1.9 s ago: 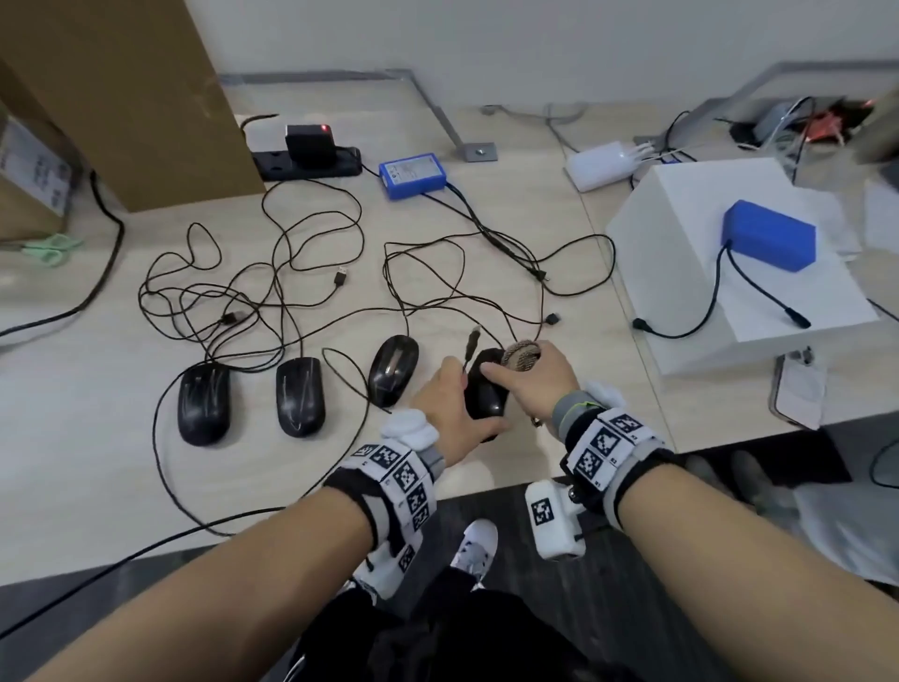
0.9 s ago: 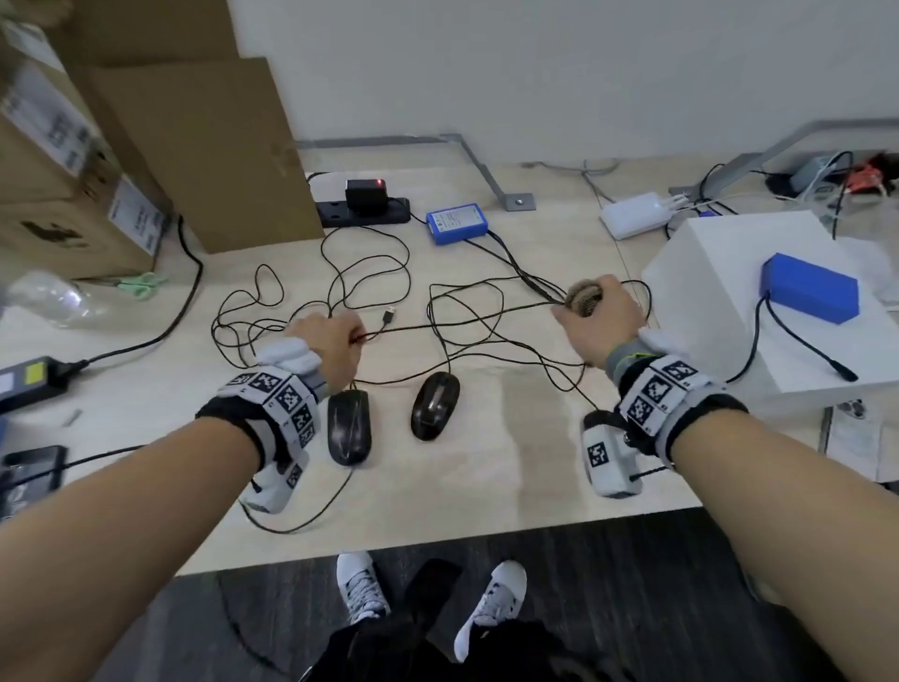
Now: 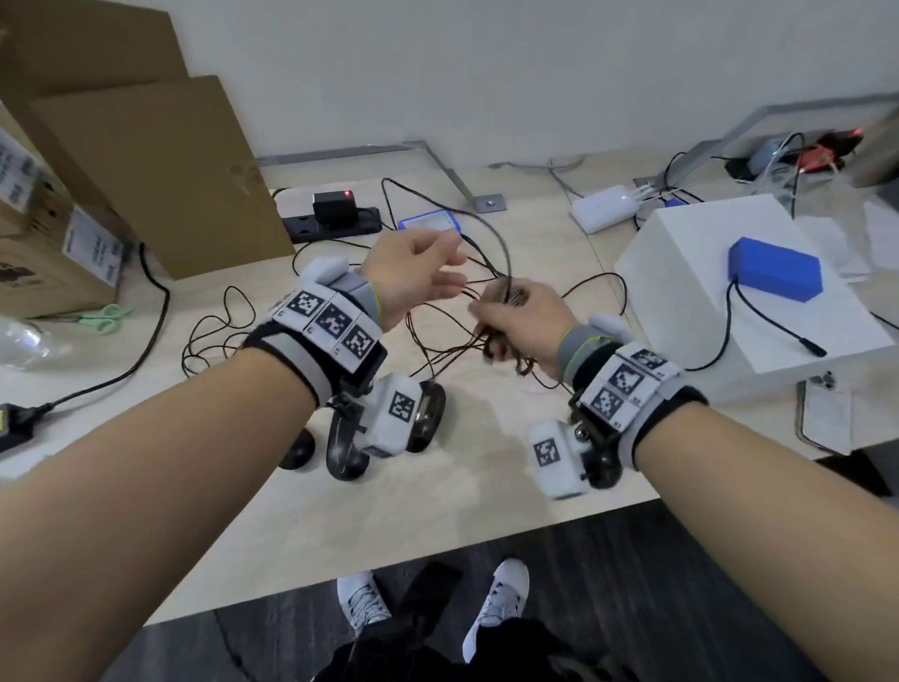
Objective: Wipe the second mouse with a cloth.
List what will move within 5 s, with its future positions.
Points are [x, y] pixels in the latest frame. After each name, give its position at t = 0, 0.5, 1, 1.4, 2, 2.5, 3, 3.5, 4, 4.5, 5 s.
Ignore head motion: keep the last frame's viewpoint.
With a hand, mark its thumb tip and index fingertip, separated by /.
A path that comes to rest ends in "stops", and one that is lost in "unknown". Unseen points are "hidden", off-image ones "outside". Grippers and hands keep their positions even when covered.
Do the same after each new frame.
glossy black wired mouse: [428, 415] [428, 415] [428, 415] [428, 415] [425, 401] [342, 324] [330, 350] [320, 323] [291, 329] [277, 228] [212, 120]
brown patterned cloth: [511, 300] [649, 251] [558, 283] [646, 209] [569, 334] [416, 307] [333, 313] [330, 268] [277, 296] [345, 123] [206, 2]
left hand: [458, 235]/[465, 245] [423, 339]/[390, 341] [516, 229]/[529, 258] [446, 327]/[447, 324] [446, 423]/[407, 402] [383, 354]/[351, 324] [290, 296]/[357, 300] [301, 286]/[335, 280] [282, 272]/[325, 273] [220, 179]/[293, 184] [153, 35]/[231, 51]
right hand: [470, 307]/[481, 306] [612, 258]/[635, 266] [522, 309]/[536, 293] [604, 212]/[622, 218] [539, 323]/[556, 333] [409, 293]/[413, 288] [325, 321]/[321, 296] [327, 279]/[334, 260] [270, 320]/[282, 283] [343, 119]/[345, 95] [224, 41]/outside

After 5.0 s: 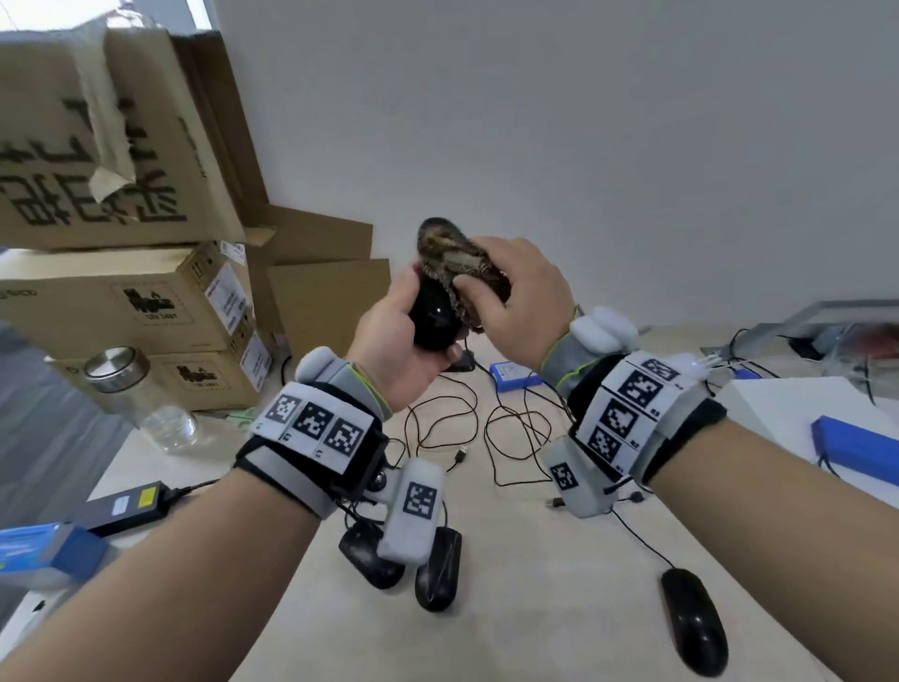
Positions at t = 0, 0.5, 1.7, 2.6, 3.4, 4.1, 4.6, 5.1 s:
glossy black wired mouse: [435, 312] [457, 326] [430, 350] [446, 329] [442, 340] [465, 352] [444, 326] [452, 351]
brown patterned cloth: [455, 256] [484, 269] [441, 312] [486, 290] [465, 310] [496, 292] [455, 332] [486, 309]
left hand: [416, 268]/[448, 272] [433, 289]/[462, 286] [433, 342]/[430, 355] [440, 301]/[458, 320] [439, 310]/[449, 334] [460, 310]/[483, 346] [429, 303]/[463, 325] [442, 310]/[463, 336]
right hand: [463, 277]/[461, 249] [477, 277]/[484, 286] [425, 337]/[432, 327] [477, 317]/[479, 282] [462, 339]/[462, 313] [491, 299]/[493, 287] [451, 362]/[447, 339] [481, 327]/[478, 311]

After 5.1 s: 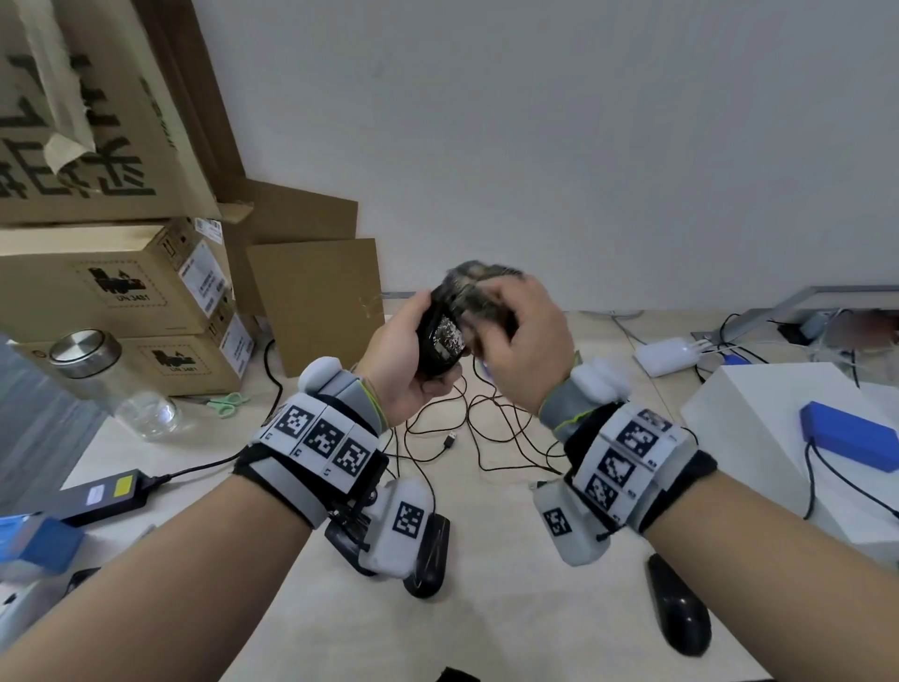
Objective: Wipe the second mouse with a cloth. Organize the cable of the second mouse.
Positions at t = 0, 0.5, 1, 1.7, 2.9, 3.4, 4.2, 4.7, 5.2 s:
glossy black wired mouse: [440, 337] [452, 331] [456, 324] [446, 346] [471, 338] [453, 348] [466, 349] [483, 423] [497, 548]
brown patterned cloth: [476, 293] [503, 286] [509, 276] [509, 289] [516, 293] [496, 329] [520, 356] [519, 357] [502, 308]
left hand: [430, 293]/[452, 321] [436, 291]/[464, 320] [449, 293]/[476, 322] [443, 302]/[458, 322] [484, 359]/[471, 318] [465, 368]/[459, 338] [459, 349]/[458, 326] [490, 420]/[482, 404] [503, 555]/[504, 531]
right hand: [471, 312]/[468, 294] [495, 301]/[493, 283] [500, 284]/[499, 270] [502, 303]/[500, 286] [512, 298]/[518, 324] [488, 340]/[485, 340] [538, 329]/[512, 334] [505, 345]/[503, 380] [494, 284]/[493, 322]

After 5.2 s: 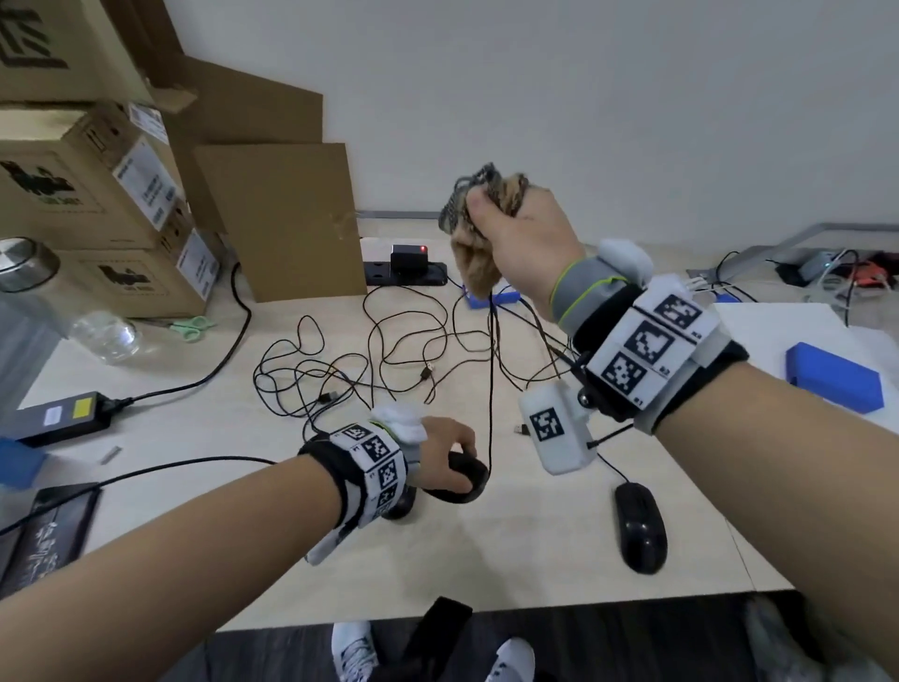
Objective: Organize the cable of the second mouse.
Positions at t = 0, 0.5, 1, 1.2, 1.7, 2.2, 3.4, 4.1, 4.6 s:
glossy black wired mouse: [461, 478] [442, 533] [436, 543] stops
brown patterned cloth: [478, 221] [504, 268] [511, 319] [518, 315] [560, 231] [522, 285] [554, 281] [555, 224] [529, 251]
left hand: [470, 484]/[473, 462] [464, 534]/[446, 503] [485, 422]/[476, 389] [501, 370]/[504, 354] [437, 436]/[433, 437] [505, 345]/[505, 356] [451, 287]/[443, 277] [421, 453]/[428, 435] [505, 270]/[515, 292]
right hand: [471, 191]/[466, 236] [488, 237]/[493, 272] [506, 298]/[500, 316] [518, 284]/[504, 300] [569, 200]/[565, 233] [513, 245]/[514, 279] [555, 248]/[548, 267] [563, 192]/[553, 207] [539, 220]/[531, 252]

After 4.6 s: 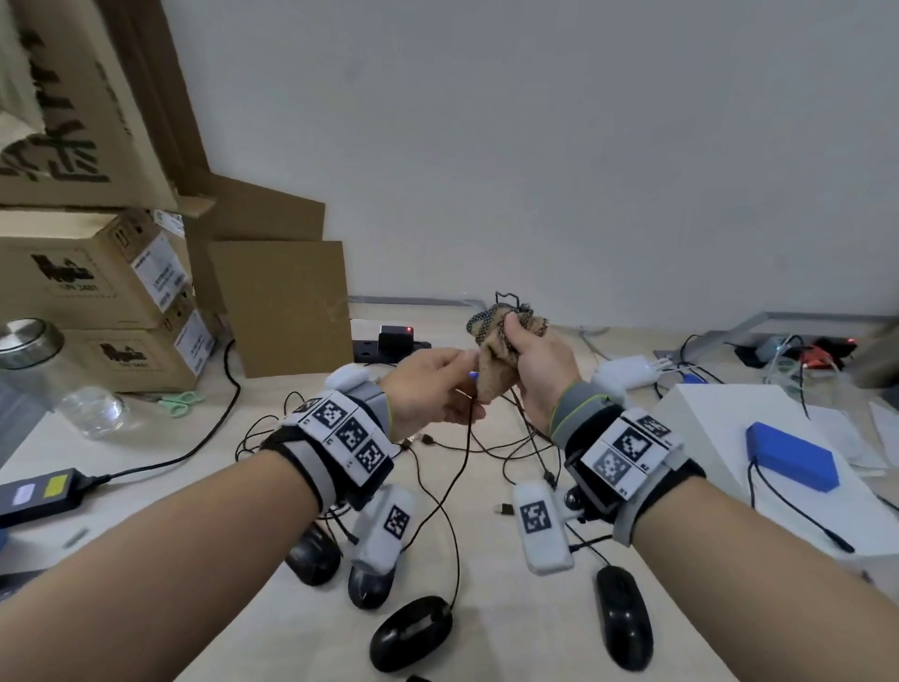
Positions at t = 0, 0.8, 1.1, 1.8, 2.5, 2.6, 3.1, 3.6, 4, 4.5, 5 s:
brown patterned cloth: [499, 342] [489, 334] [502, 322] [482, 333] [483, 331] [489, 330] [486, 342] [483, 359] [473, 364] [489, 359] [478, 364]
left hand: [479, 357]/[487, 377] [482, 367]/[488, 378] [479, 429]/[460, 434] [459, 372]/[464, 389] [467, 356]/[474, 367] [474, 389]/[470, 396] [451, 428]/[456, 430] [481, 455]/[459, 481] [456, 364]/[462, 387] [466, 375]/[476, 387] [458, 384]/[454, 410]
right hand: [507, 315]/[500, 343] [492, 307]/[484, 335] [512, 288]/[500, 314] [486, 298]/[471, 318] [491, 303]/[482, 326] [497, 299]/[485, 319] [490, 309]/[480, 331] [485, 324]/[474, 349] [480, 336]/[469, 359] [475, 338]/[480, 363] [478, 340]/[470, 372]

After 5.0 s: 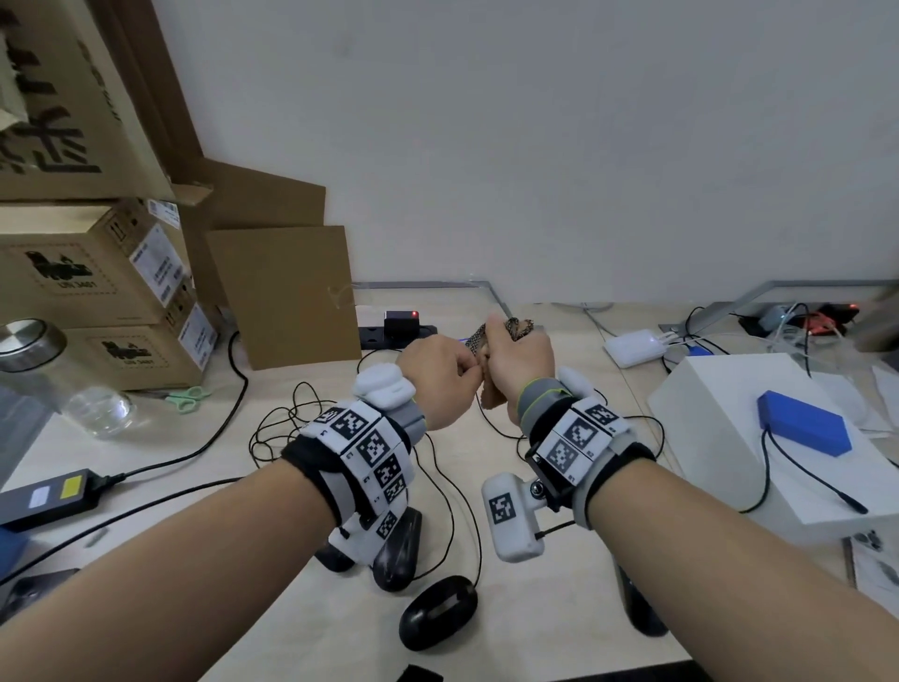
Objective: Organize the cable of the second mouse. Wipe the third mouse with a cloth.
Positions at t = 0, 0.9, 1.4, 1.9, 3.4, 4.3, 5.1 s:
glossy black wired mouse: [438, 612] [438, 612] [438, 612] [456, 601] [589, 586] [589, 586] hidden
brown patterned cloth: [496, 345] [451, 371] [499, 393] [523, 467] [630, 390] [575, 445] [506, 532]
left hand: [476, 365]/[474, 391] [433, 380]/[431, 405] [436, 430]/[437, 450] [456, 620]/[446, 571] [393, 408]/[372, 426] [395, 501]/[369, 480] [377, 500]/[365, 482]
right hand: [494, 320]/[489, 353] [442, 347]/[441, 373] [480, 376]/[482, 401] [501, 468]/[513, 488] [613, 394]/[614, 411] [557, 452]/[569, 471] [485, 558]/[512, 567]

